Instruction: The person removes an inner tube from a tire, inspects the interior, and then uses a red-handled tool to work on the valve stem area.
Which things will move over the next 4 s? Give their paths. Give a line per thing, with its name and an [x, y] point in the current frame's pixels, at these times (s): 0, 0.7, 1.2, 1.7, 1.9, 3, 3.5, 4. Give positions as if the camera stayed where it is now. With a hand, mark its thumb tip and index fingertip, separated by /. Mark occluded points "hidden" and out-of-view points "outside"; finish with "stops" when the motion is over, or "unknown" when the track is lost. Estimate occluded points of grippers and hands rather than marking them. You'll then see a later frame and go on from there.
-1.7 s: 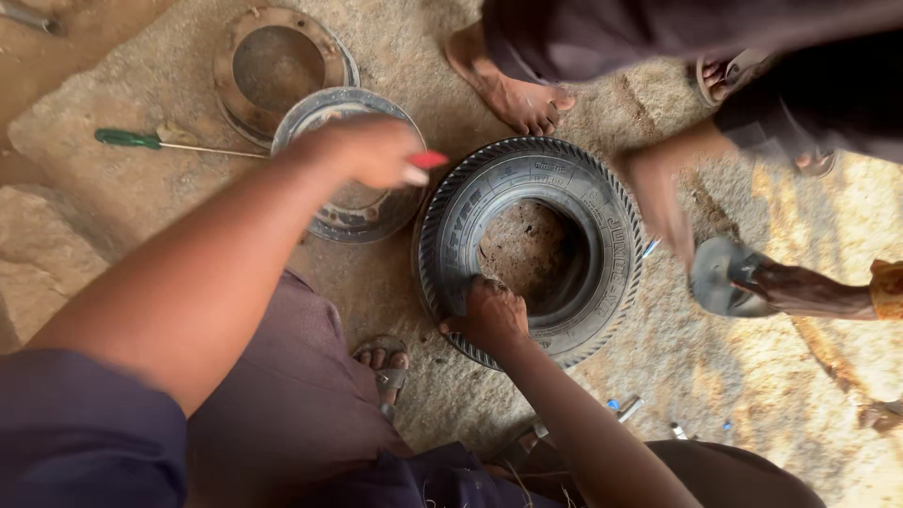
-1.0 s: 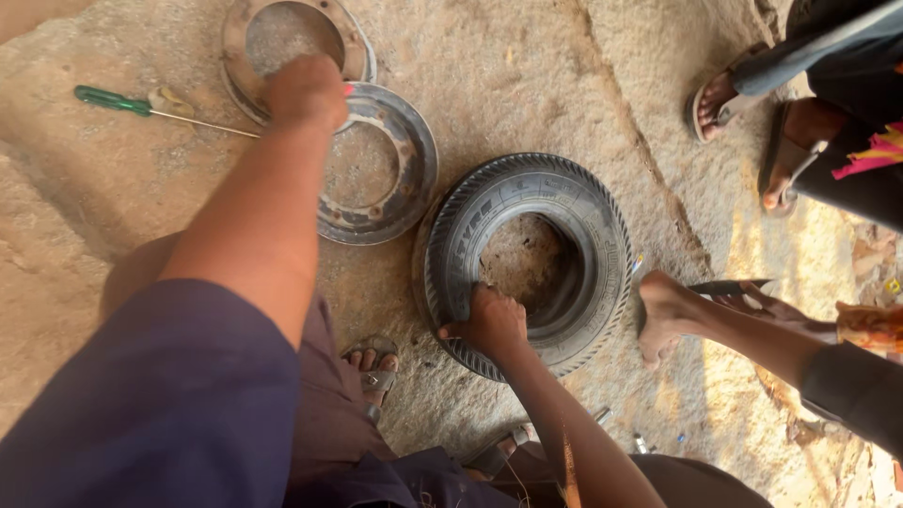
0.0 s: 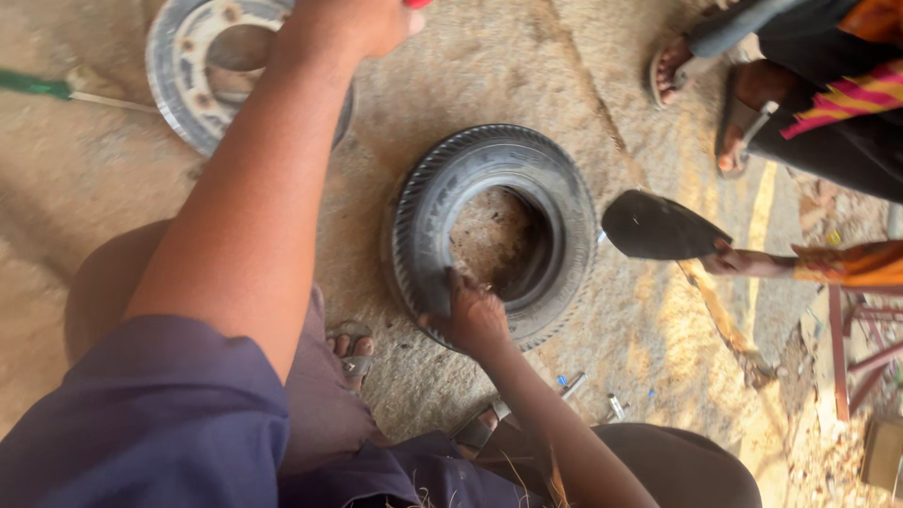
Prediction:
small red-handled tool: hidden [522, 72] [486, 242] [485, 240] [485, 239] hidden [431, 243] hidden
right hand: [418, 325]/[449, 270] [448, 371]/[458, 326] [436, 370]/[447, 331] [436, 367]/[446, 326] [435, 368]/[444, 326] [437, 369]/[444, 329] stops

